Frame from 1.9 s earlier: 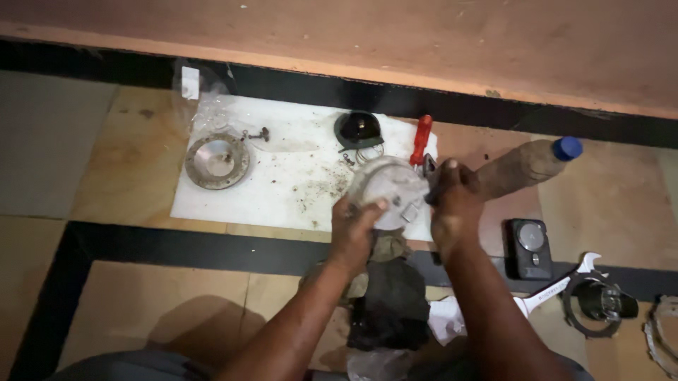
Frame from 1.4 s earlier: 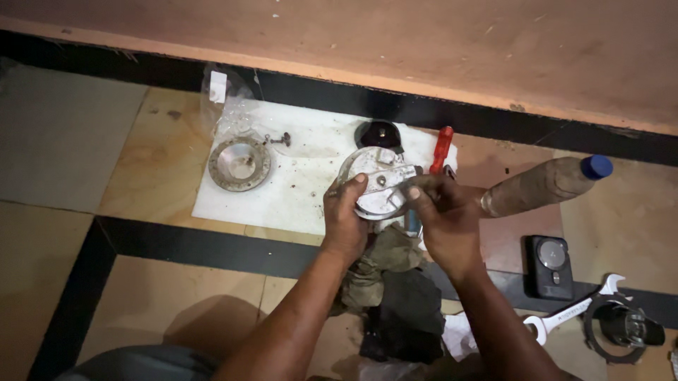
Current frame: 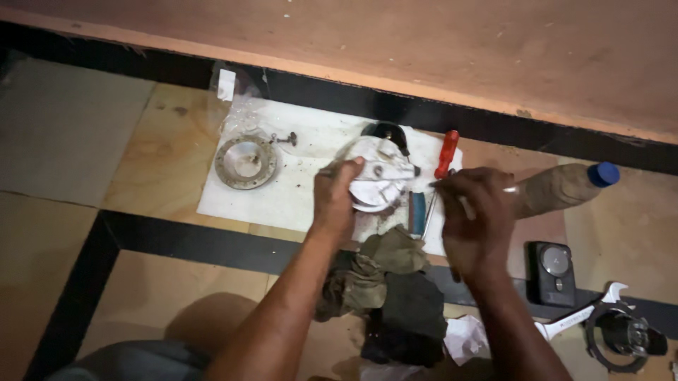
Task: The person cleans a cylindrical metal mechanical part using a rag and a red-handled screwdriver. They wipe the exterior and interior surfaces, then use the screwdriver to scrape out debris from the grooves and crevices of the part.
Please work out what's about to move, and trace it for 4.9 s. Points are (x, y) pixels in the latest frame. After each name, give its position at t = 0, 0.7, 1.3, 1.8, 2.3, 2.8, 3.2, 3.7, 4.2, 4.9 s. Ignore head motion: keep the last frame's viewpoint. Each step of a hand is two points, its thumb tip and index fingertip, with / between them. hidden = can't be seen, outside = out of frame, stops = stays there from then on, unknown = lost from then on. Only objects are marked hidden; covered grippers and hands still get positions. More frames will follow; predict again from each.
round silver metal housing: (376, 174) (372, 170) (366, 161) (379, 170) (403, 185) (396, 182) (368, 173) (392, 181) (370, 167) (389, 175)
small brown sandpaper piece: (438, 185) (416, 187) (424, 188) (410, 183) (434, 189) (419, 207) (400, 210) (418, 205) (419, 203) (412, 207)
left hand: (360, 161)/(376, 161) (358, 169)/(373, 159) (348, 159)/(363, 149) (368, 166)/(376, 160) (398, 193)/(402, 175) (404, 198)/(401, 181) (363, 177)/(375, 164) (390, 192)/(399, 175) (361, 174)/(372, 156) (385, 179)/(386, 165)
right hand: (438, 190)/(437, 183) (416, 199)/(419, 191) (417, 201)/(419, 195) (415, 190)/(420, 185) (448, 178)/(448, 183) (441, 184)/(449, 186) (417, 204)/(424, 200) (440, 184)/(450, 184) (421, 199)/(427, 199) (418, 195)/(425, 188)

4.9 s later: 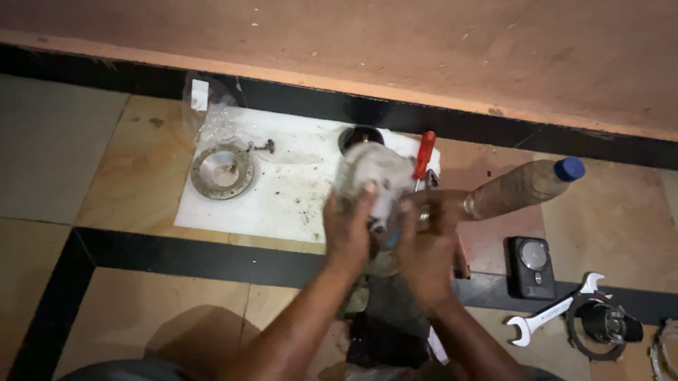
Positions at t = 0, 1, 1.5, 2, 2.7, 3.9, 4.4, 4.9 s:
round silver metal housing: (374, 182) (361, 174) (357, 168) (378, 178) (386, 175) (329, 166) (355, 186) (353, 186)
dirty olive rag: (368, 280) (368, 280) (368, 280) (368, 280) (368, 280) (355, 285) (362, 244) (359, 243)
small brown sandpaper piece: (397, 213) (384, 203) (373, 208) (400, 204) (407, 195) (387, 218) stops
left hand: (369, 186)/(371, 172) (346, 163)/(358, 163) (344, 160)/(354, 156) (388, 200)/(388, 179) (398, 208)/(400, 189) (284, 162)/(316, 138) (337, 168)/(356, 144) (356, 166)/(350, 153)
right hand: (404, 201)/(410, 193) (381, 208)/(385, 198) (379, 217)/(377, 210) (404, 202)/(409, 199) (405, 199)/(410, 199) (386, 268)/(386, 253) (373, 233)/(363, 203) (366, 241)/(360, 203)

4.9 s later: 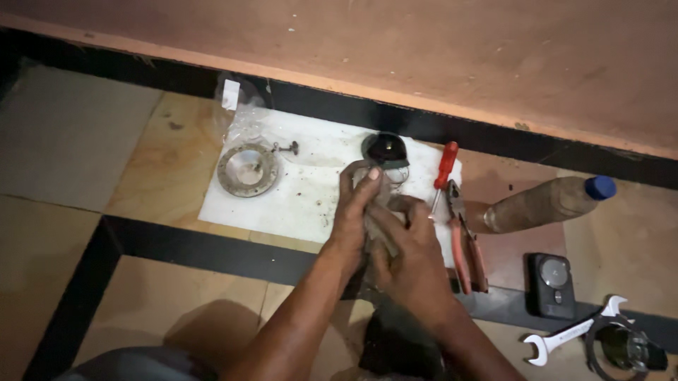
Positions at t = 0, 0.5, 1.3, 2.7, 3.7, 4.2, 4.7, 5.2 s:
round silver metal housing: (371, 193) (362, 197) (373, 222) (387, 235) stops
dirty olive rag: (378, 249) (372, 256) (357, 305) stops
red-handled screwdriver: (441, 184) (441, 184) (448, 170) (491, 179) (485, 202) (474, 203) (478, 200) (462, 184)
left hand: (377, 173)/(370, 160) (359, 164)/(349, 163) (350, 186)/(372, 203) (372, 200)/(372, 218) (373, 194)/(375, 215) (374, 196)/(378, 212) stops
right hand: (382, 248)/(378, 210) (375, 276)/(369, 233) (442, 210)/(433, 217) (409, 212)/(417, 204) (401, 217)/(399, 216) (399, 216)/(398, 218) (400, 217)/(402, 214) (399, 222)/(404, 213)

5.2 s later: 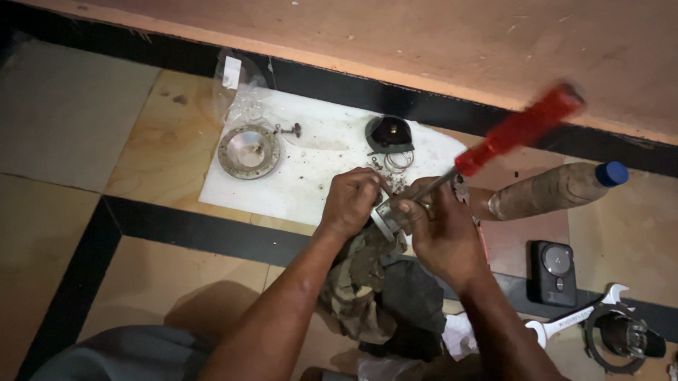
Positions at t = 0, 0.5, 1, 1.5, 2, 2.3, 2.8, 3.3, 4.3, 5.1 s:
round silver metal housing: (387, 216) (387, 215) (386, 215) (387, 214) (378, 220) (379, 220) (380, 221) (377, 220) (368, 220) (369, 220)
red-handled screwdriver: (469, 163) (493, 171) (492, 168) (497, 168) (506, 182) (500, 182) (499, 185) (484, 188) (480, 177) (484, 173)
left hand: (373, 180)/(383, 193) (371, 180)/(384, 190) (371, 182)/(382, 192) (371, 177)/(380, 187) (359, 173)/(372, 190) (361, 171)/(372, 190) (362, 172)/(372, 189) (358, 172)/(373, 187) stops
right hand: (403, 202)/(408, 194) (407, 198)/(410, 193) (407, 196)/(410, 190) (410, 193)/(418, 185) (419, 191)/(428, 179) (413, 193)/(421, 182) (407, 196)/(417, 186) (397, 200)/(405, 193) (401, 208)/(409, 199) (401, 202)/(410, 195)

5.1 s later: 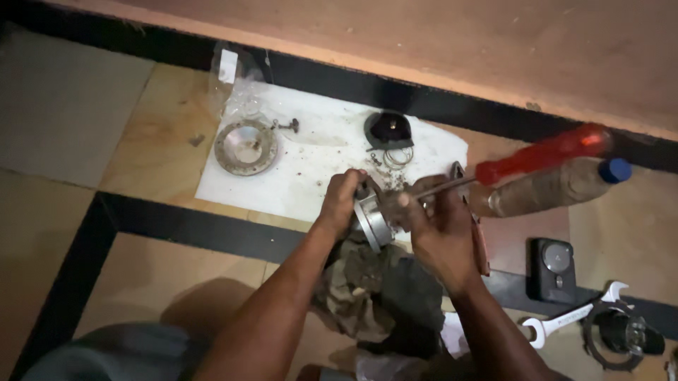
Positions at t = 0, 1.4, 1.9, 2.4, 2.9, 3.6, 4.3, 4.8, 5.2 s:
round silver metal housing: (371, 220) (383, 233) (383, 233) (384, 235) (375, 231) (372, 228) (374, 230) (349, 193) (338, 187)
red-handled screwdriver: (487, 174) (482, 179) (461, 189) (462, 191) (491, 185) (468, 194) (459, 198) (454, 178) (448, 178)
left hand: (358, 173)/(378, 191) (386, 177)/(383, 204) (389, 179)/(384, 207) (389, 180)/(382, 207) (367, 180)/(384, 199) (366, 177)/(381, 199) (371, 178)/(386, 196) (377, 185)/(362, 172) (349, 151)/(344, 160)
right hand: (404, 202)/(412, 195) (416, 205)/(420, 196) (415, 211)/(415, 203) (411, 211)/(413, 205) (410, 205)/(415, 194) (400, 210)/(401, 205) (399, 222)/(400, 215) (444, 208)/(453, 207) (377, 282)/(378, 252)

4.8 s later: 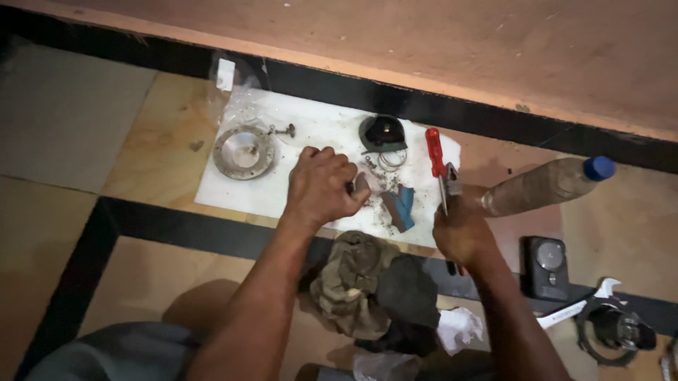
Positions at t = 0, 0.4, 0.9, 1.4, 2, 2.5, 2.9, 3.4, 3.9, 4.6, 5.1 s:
round silver metal housing: (341, 193) (330, 187) (358, 187) (348, 190) (346, 188) (343, 184) (323, 187) (326, 191) (325, 203) (327, 200) (340, 213)
dirty olive rag: (354, 284) (353, 281) (361, 235) (358, 232) (360, 228) (357, 221) (373, 239) (377, 244) (359, 235) (373, 242) (371, 240)
left hand: (369, 184)/(353, 172) (340, 152)/(335, 160) (348, 154)/(366, 174) (334, 148)/(350, 168) (320, 145)/(345, 166) (303, 143)/(341, 164) (258, 141)/(305, 152) (259, 148)/(300, 156) (277, 154)/(315, 169) (271, 136)/(317, 165) (299, 146)/(337, 179)
right hand: (437, 205)/(447, 204) (372, 280)/(373, 251) (369, 226)/(363, 202) (357, 227)/(364, 196) (356, 232)/(361, 202) (358, 233)/(354, 198) (386, 220)/(378, 195) (397, 219)/(389, 200) (369, 242)/(355, 224) (387, 238)/(384, 225) (375, 236)/(364, 215)

